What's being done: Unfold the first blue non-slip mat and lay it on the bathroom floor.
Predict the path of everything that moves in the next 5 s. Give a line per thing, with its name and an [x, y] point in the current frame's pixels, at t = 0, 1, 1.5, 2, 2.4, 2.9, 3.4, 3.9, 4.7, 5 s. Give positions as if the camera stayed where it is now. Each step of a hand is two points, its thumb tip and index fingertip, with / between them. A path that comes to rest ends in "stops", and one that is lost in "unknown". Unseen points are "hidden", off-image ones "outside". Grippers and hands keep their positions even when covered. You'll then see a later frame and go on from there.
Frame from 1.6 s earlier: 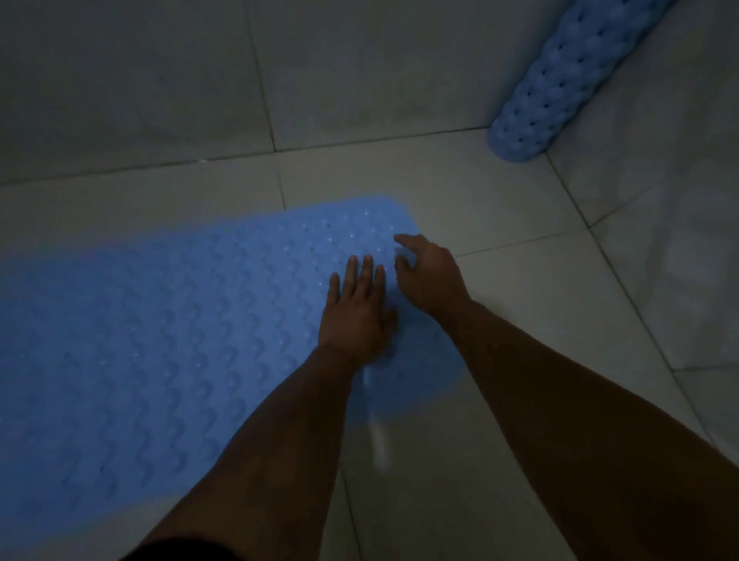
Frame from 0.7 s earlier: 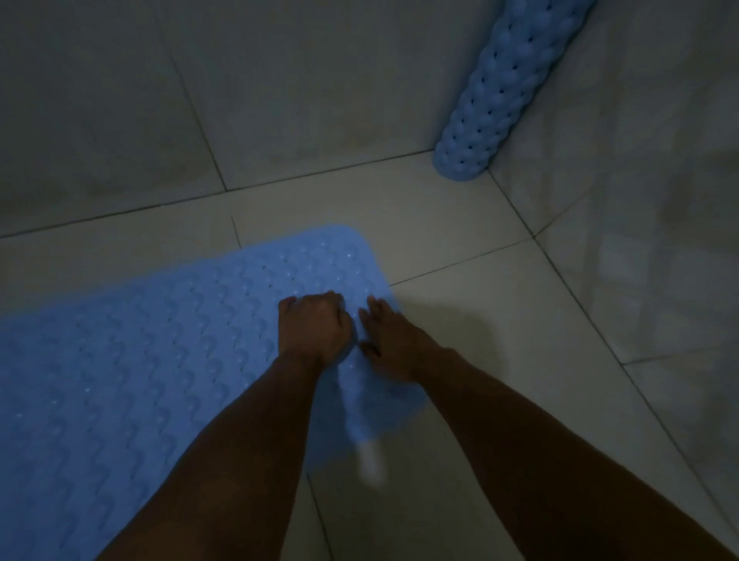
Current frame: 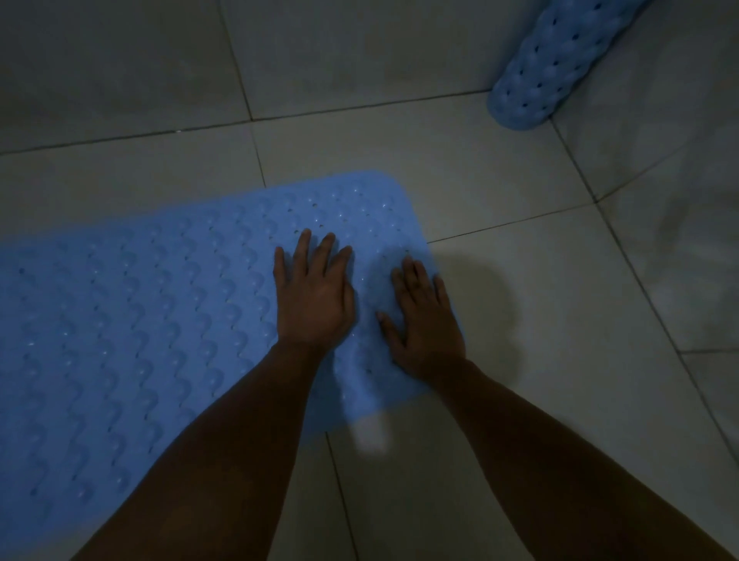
left hand: [345, 281]/[340, 251] [307, 317]/[302, 284] [339, 333]/[332, 297] [374, 339]/[349, 294] [365, 335]/[348, 297] [220, 375]/[217, 335] [193, 381]/[187, 346] [264, 367]/[231, 322] [117, 384]/[129, 356] [95, 399]/[84, 365]
right hand: [383, 313]/[400, 271] [338, 342]/[366, 292] [354, 289]/[360, 285] [385, 281]/[382, 265] [375, 278]/[371, 262] [246, 384]/[269, 325] [248, 374]/[272, 330] [246, 314]/[268, 276] [152, 376]/[173, 340] [134, 421]/[165, 347]

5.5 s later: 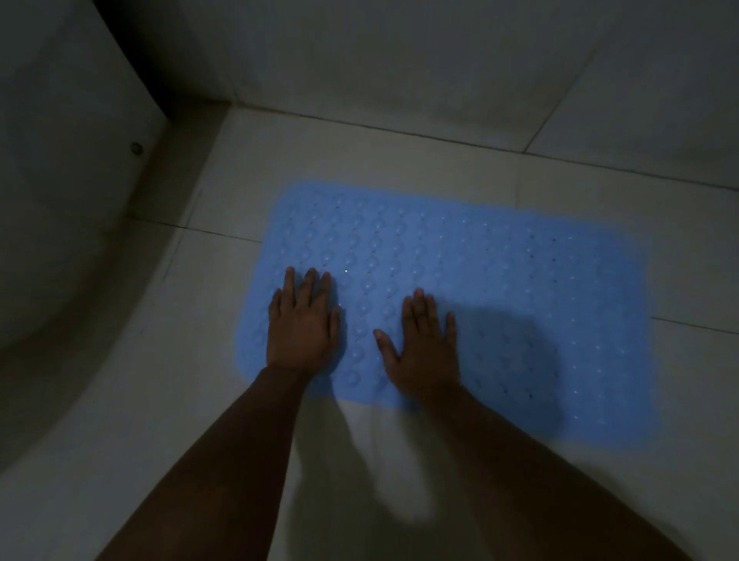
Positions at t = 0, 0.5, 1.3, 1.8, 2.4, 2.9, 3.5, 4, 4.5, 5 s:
left hand: [336, 307]/[321, 278] [410, 340]/[389, 295] [312, 316]/[302, 289] [270, 313]/[251, 279] [321, 318]/[309, 282] [341, 327]/[322, 286] [208, 317]/[199, 288] [204, 319]/[193, 296] [159, 290]/[167, 239] unknown
right hand: [381, 333]/[411, 304] [422, 282]/[423, 282] [349, 302]/[358, 287] [298, 343]/[333, 301] [330, 283]/[342, 262] [353, 284]/[355, 276] [239, 332]/[266, 290] [228, 339]/[265, 289] [299, 266]/[312, 242] unknown

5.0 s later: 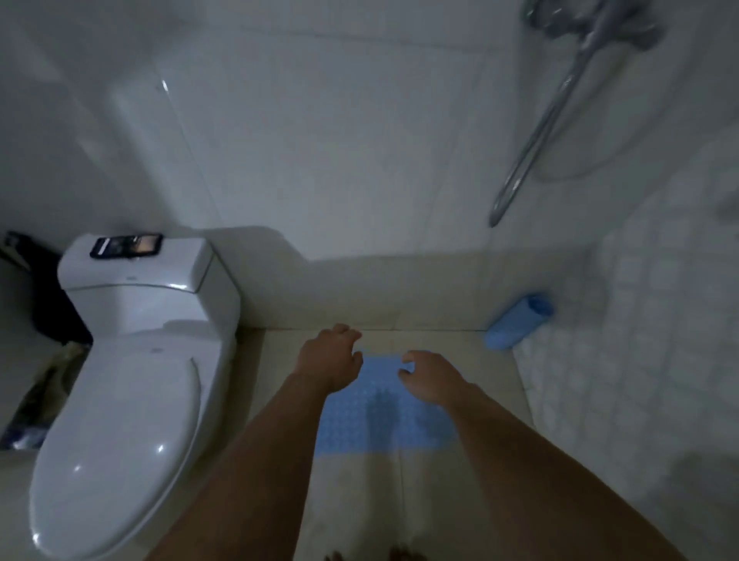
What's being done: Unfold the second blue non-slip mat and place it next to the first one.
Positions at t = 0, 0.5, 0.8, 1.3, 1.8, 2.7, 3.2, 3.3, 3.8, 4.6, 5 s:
blue non-slip bath mat: [518, 322] [518, 322] [518, 322] [517, 322] [501, 343] [465, 340] [486, 352] [489, 376] [478, 469] outside [375, 529]
left hand: [359, 351]/[357, 330] [519, 325]/[517, 305] [568, 326]/[563, 312] [545, 312]/[542, 302] [538, 314]/[524, 296] [572, 317]/[529, 291] [592, 324]/[564, 320] [625, 347]/[596, 341] [576, 448]/[545, 438] [334, 520]/[307, 526] [343, 485]/[328, 463]
right hand: [400, 371]/[406, 359] [558, 369]/[557, 360] [607, 358]/[601, 354] [553, 318]/[556, 305] [542, 329]/[538, 328] [596, 322]/[590, 311] [643, 362]/[643, 320] [654, 394]/[656, 368] [597, 519]/[602, 507] outside [395, 486]/[413, 469]

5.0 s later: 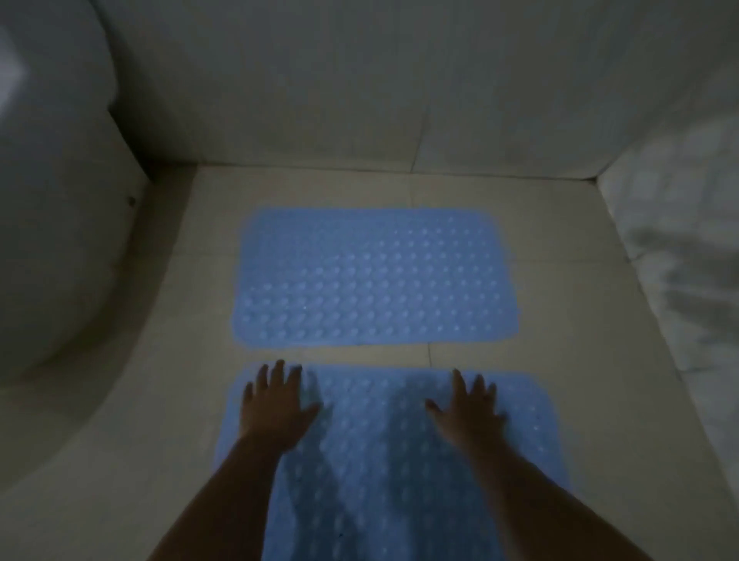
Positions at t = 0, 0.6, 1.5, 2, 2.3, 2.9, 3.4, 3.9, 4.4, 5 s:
blue non-slip bath mat: [387, 474] [382, 460] [382, 450] [371, 447] [384, 438] stops
left hand: [324, 397]/[295, 361] [336, 411]/[308, 378] [332, 387]/[297, 361] [325, 388]/[291, 361] [332, 387]/[301, 360] [299, 382]/[274, 352] [270, 376]/[267, 350] [253, 382]/[246, 355] [274, 378]/[268, 352] [356, 385]/[341, 354]
right hand: [425, 399]/[457, 371] [402, 400]/[447, 378] [399, 379]/[443, 352] [392, 380]/[437, 350] [401, 380]/[445, 350] [317, 366]/[328, 342] [299, 358]/[297, 338] [271, 388]/[291, 354] [312, 347]/[312, 335] [376, 363]/[374, 343]

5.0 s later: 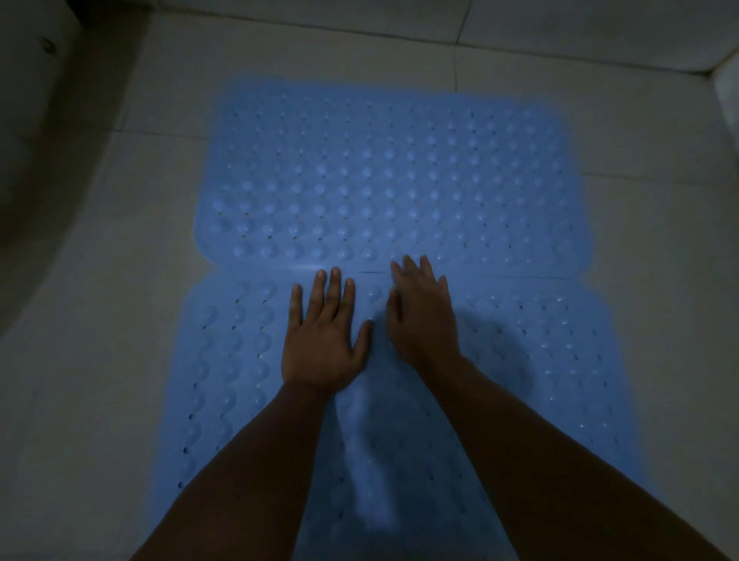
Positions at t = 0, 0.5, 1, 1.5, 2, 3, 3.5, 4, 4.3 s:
left hand: [366, 324]/[347, 281] [341, 310]/[329, 272] [330, 308]/[315, 274] [403, 307]/[383, 274] [470, 325]/[444, 282] [457, 299]/[447, 265] [496, 295]/[473, 257] [562, 326]/[534, 285] [565, 325]/[541, 283]
right hand: [397, 295]/[394, 268] [358, 322]/[375, 289] [355, 322]/[378, 282] [431, 260]/[425, 239] [506, 299]/[502, 275] [467, 326]/[482, 287] [567, 275]/[554, 250] [594, 284]/[587, 266] [599, 284]/[590, 267]

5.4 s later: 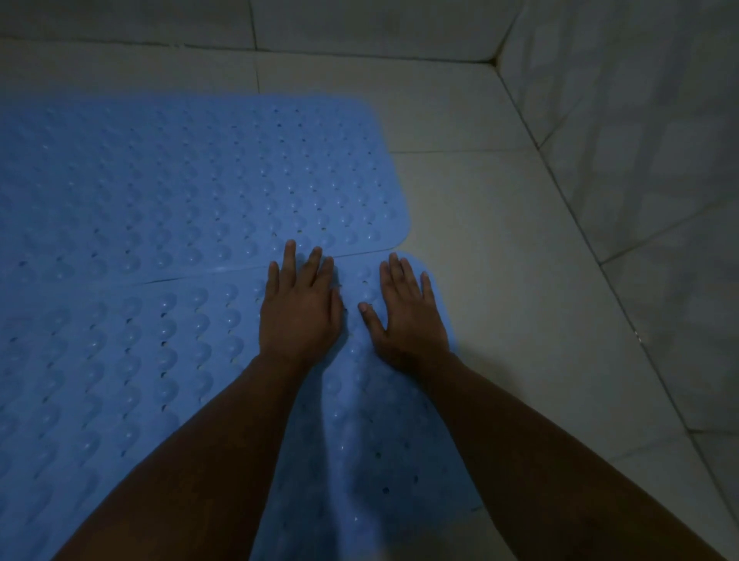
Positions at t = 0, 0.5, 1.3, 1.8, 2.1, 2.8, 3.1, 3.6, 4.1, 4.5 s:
left hand: [335, 290]/[324, 262] [344, 284]/[331, 250] [367, 327]/[358, 289] [414, 353]/[384, 304] [385, 322]/[369, 300] [236, 320]/[228, 287] [236, 319]/[228, 289] [317, 357]/[286, 311] [330, 371]/[289, 311] [170, 346]/[174, 315]
right hand: [365, 305]/[389, 265] [380, 313]/[396, 272] [406, 265]/[406, 279] [411, 256]/[408, 251] [392, 251]/[389, 257] [271, 358]/[304, 308] [265, 356]/[303, 299] [304, 286]/[308, 259] [316, 296]/[317, 281] [225, 327]/[235, 305]

